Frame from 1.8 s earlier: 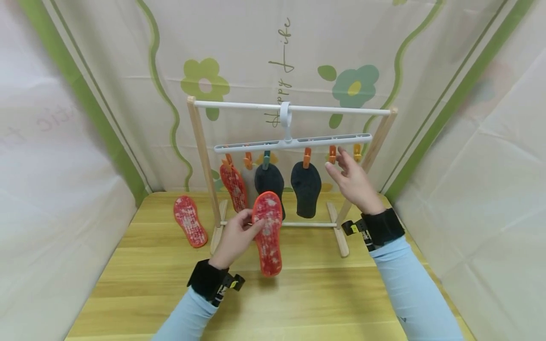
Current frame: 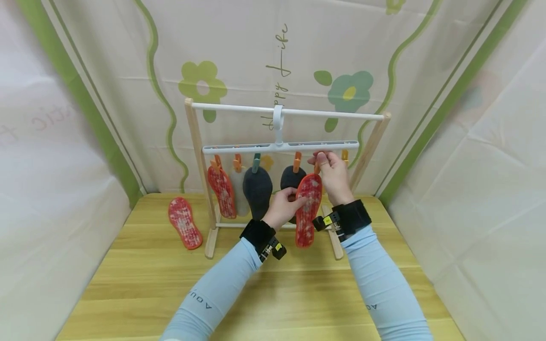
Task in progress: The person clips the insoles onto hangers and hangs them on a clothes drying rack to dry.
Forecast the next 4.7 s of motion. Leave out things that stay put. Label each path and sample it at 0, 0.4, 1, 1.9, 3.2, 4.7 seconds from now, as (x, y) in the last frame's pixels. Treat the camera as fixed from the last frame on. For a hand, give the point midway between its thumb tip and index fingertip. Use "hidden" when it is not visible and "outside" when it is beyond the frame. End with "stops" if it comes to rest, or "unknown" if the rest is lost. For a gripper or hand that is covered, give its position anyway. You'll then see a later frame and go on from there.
red patterned insole: (307, 209) (309, 207) (312, 205) (310, 203) (316, 194) (316, 196)
left hand: (306, 197) (309, 194) (311, 190) (310, 191) (287, 207) (193, 222)
right hand: (316, 153) (316, 154) (317, 153) (315, 154) (319, 154) (326, 173)

